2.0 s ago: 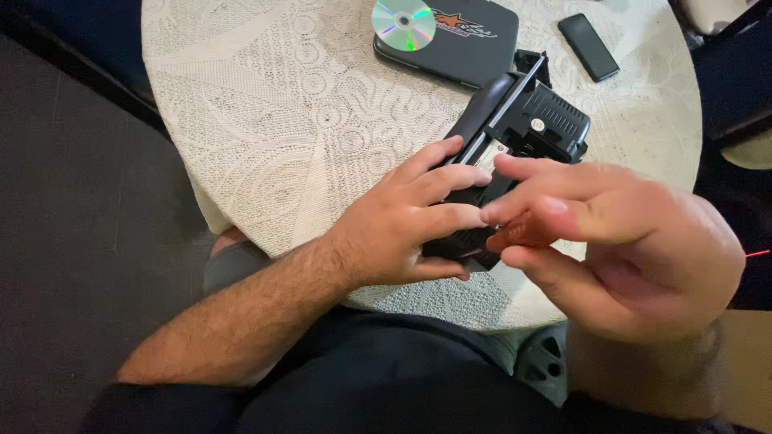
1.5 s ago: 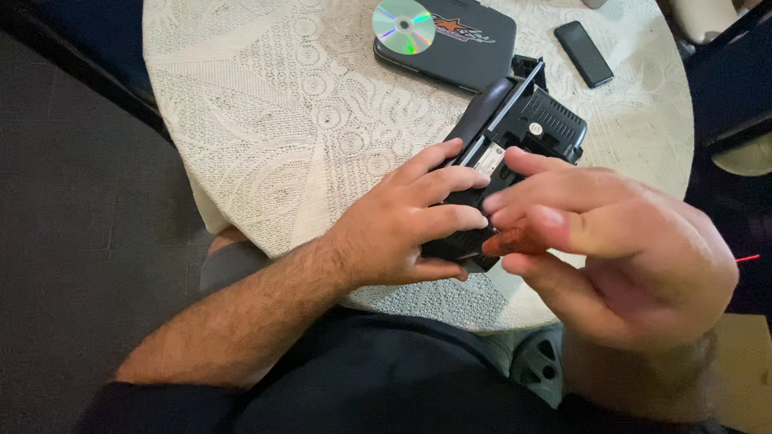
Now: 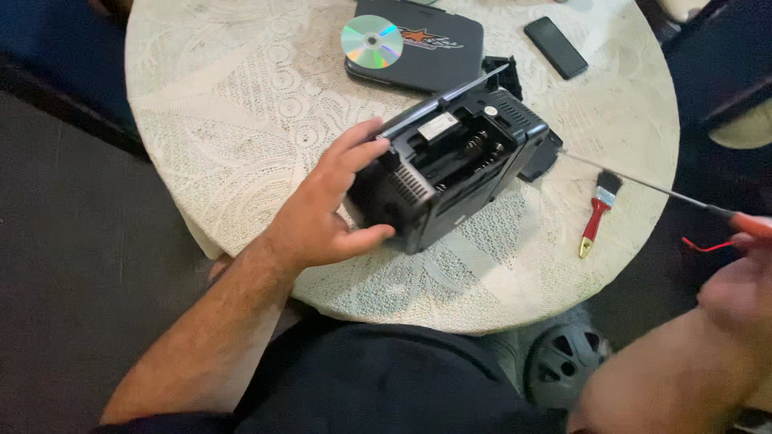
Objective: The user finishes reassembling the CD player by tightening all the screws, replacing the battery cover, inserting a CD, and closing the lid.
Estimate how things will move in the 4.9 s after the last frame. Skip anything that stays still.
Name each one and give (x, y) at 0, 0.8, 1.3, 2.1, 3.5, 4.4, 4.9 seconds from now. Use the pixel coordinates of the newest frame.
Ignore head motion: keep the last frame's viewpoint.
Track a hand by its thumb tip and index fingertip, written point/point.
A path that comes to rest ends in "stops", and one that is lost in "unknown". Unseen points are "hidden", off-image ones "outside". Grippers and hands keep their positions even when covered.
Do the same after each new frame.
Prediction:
black portable CD player: (449, 163) (450, 195) (435, 229) (424, 176) (428, 175) (447, 172) (447, 172)
orange-handled screwdriver: (712, 209) (571, 206) (565, 203) hidden (561, 201) stops
black rectangular battery cover: (503, 75) (503, 75) (503, 75) (499, 70) (566, 74) (473, 282) (428, 205)
left hand: (393, 228)/(388, 144) (386, 247)/(386, 135) (370, 260)/(348, 138) (361, 237)/(314, 129) (334, 222)/(319, 125) (460, 306)/(470, 256) (418, 233)/(419, 161)
right hand: (770, 243)/(747, 230) (573, 222)/(591, 245) (570, 235)/(573, 210) (487, 84)/(505, 62) (602, 78)/(599, 53) (538, 268)/(523, 246) (481, 239)/(501, 172)

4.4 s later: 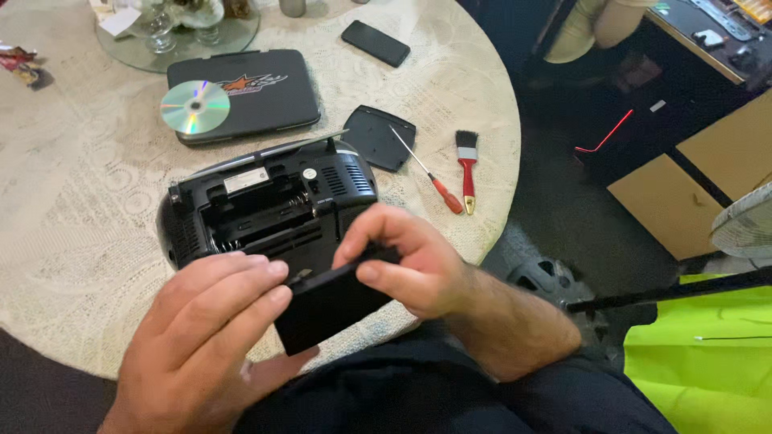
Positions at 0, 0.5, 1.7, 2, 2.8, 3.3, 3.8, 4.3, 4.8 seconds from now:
black portable CD player: (268, 211) (268, 211) (268, 211) (268, 211) (268, 214) (268, 225) (301, 274) (314, 293) (283, 266)
black rectangular battery cover: (338, 301) (270, 252) (241, 213) (246, 214) (251, 218) (254, 247) (307, 323) hidden hidden
left hand: (309, 339)/(285, 295) (252, 289)/(208, 229) (240, 247)/(198, 190) (236, 251)/(202, 195) (242, 260)/(220, 215) (246, 298)/(227, 257) (226, 374)/(170, 258) (223, 416)/(195, 273) (265, 395)/(164, 304)
right hand: (361, 272)/(350, 255) (314, 265)/(288, 205) (298, 228)/(272, 169) (300, 233)/(277, 174) (303, 239)/(293, 197) (333, 236)/(345, 173) (382, 277)/(401, 164) (407, 341)/(412, 210) (367, 262)/(353, 187)

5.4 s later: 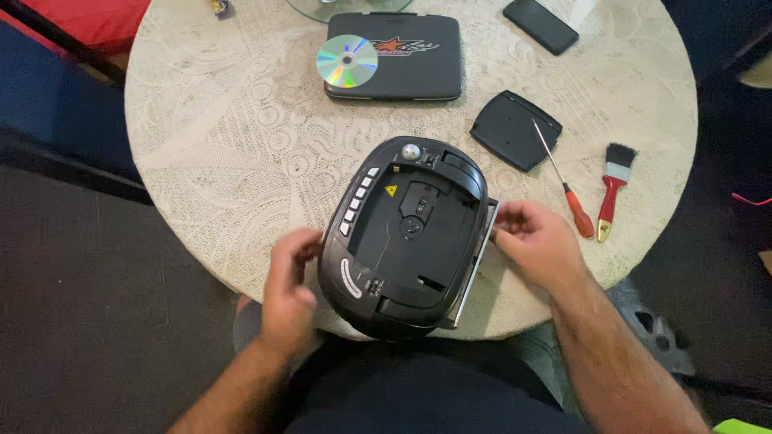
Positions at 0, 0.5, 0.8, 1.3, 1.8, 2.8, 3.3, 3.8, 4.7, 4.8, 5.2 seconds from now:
black portable CD player: (404, 236) (405, 237) (406, 237) (411, 225) (423, 238) (417, 234) (411, 232) (414, 233) (413, 230) (413, 230) (417, 237)
left hand: (301, 292)/(317, 230) (350, 153)/(387, 156) (309, 190)/(333, 173) (346, 348)/(313, 246) (328, 288)/(305, 248) (355, 300)/(320, 178) (351, 298)/(319, 182) (356, 300)/(319, 182) (352, 295)/(321, 182) (355, 297)/(318, 181) (351, 304)/(319, 183)
right hand: (491, 237)/(491, 213) (455, 343)/(475, 255) (469, 338)/(483, 237) (520, 178)/(447, 161) (497, 186)/(452, 140) (451, 188)/(458, 178) (464, 204)/(464, 172) (468, 180)/(463, 173) (475, 181)/(477, 163) (474, 179)/(474, 163) (518, 220)/(498, 175)

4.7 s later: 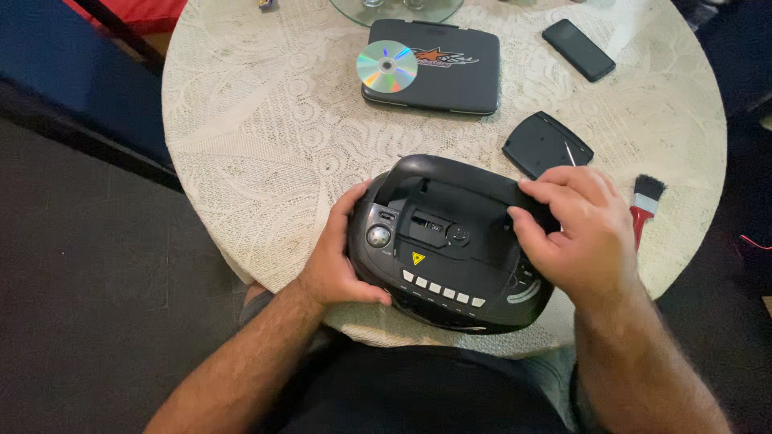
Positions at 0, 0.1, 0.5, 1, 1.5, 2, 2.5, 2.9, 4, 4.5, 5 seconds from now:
CD with printed portrait label: (387, 66) (387, 66) (387, 66) (387, 66) (394, 65) (395, 59) (413, 160) (472, 270) (461, 235) stops
left hand: (385, 303)/(363, 186) (386, 305)/(360, 185) (382, 312)/(360, 187) (381, 134)/(343, 83) (422, 91)/(376, 20) (419, 86)/(384, 46) (399, 226)/(418, 86) (452, 347)/(488, 201) (438, 270)/(433, 254) (437, 267)/(444, 239) (437, 267)/(445, 238)
right hand: (518, 202)/(522, 184) (515, 200)/(518, 183) (559, 245)/(537, 198) (577, 272)/(541, 207) (578, 267)/(550, 212) (582, 261)/(549, 208) (595, 272)/(599, 222) (480, 342)/(485, 267) (444, 281)/(457, 226) (463, 287)/(471, 240) (464, 287)/(469, 243)

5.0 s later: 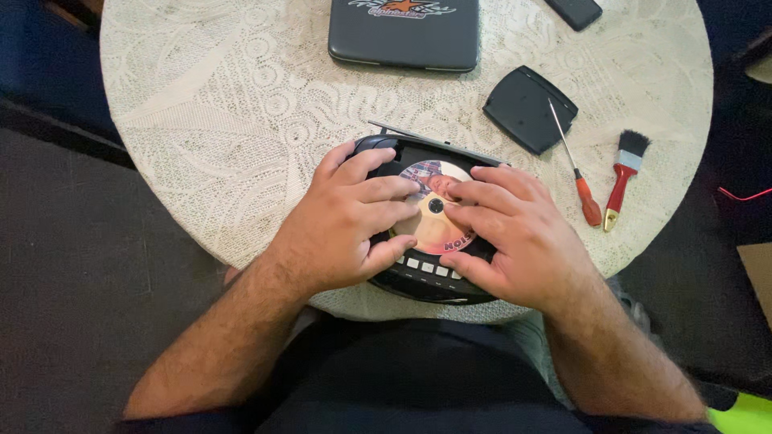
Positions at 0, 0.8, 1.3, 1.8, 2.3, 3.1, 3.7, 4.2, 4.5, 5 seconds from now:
black portable CD player: (432, 224) (427, 221) (428, 221) (428, 220) (432, 220) (425, 238) stops
orange-handled screwdriver: (577, 174) (577, 174) (577, 174) (577, 174) (577, 174) (583, 170) (605, 165) (593, 168) stops
black CD compartment lid: (530, 110) (530, 110) (530, 110) (530, 110) (530, 110) (530, 110) (530, 110) (530, 110) (529, 103) (560, 82)
left hand: (413, 239)/(420, 209) (323, 199)/(344, 143) (327, 203)/(352, 140) (321, 230)/(353, 138) (322, 216)/(354, 135) (321, 253)/(343, 170) (319, 238)/(335, 171) (319, 237)/(335, 169) (328, 238)/(332, 156) (349, 215)/(362, 145)
right hand: (441, 259)/(445, 212) (451, 264)/(473, 193) (446, 268)/(446, 197) (523, 243)/(550, 176) (555, 244)/(526, 173) (567, 175)/(572, 155) (595, 181)/(590, 167) (530, 156)/(537, 126) (531, 142)/(532, 135) (579, 129)/(577, 122)

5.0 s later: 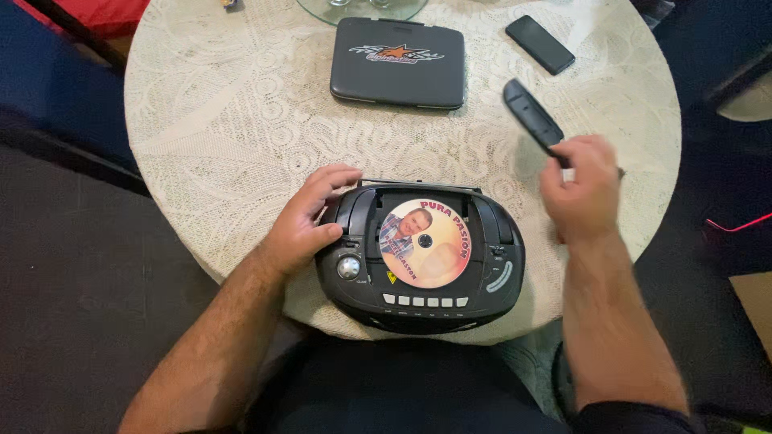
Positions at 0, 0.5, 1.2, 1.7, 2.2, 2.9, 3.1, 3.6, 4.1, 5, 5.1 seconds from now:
black CD compartment lid: (537, 121) (467, 254) (429, 237) (432, 240) (439, 243) (434, 240) (432, 236) (434, 230) (433, 231) stops
left hand: (346, 235)/(359, 173) (394, 297)/(421, 229) (393, 298)/(390, 201) (387, 303)/(387, 201) (393, 308)/(397, 205) (391, 303)/(392, 202) (393, 296)/(392, 200) stops
right hand: (556, 162)/(553, 155) (530, 193)/(513, 194) (481, 221)/(466, 191) (480, 319)/(480, 194) (469, 312)/(470, 208) (472, 306)/(470, 207) (468, 298)/(468, 204) (476, 292)/(466, 203) (480, 301)/(473, 203) (468, 295)/(471, 207) (467, 294)/(468, 207)

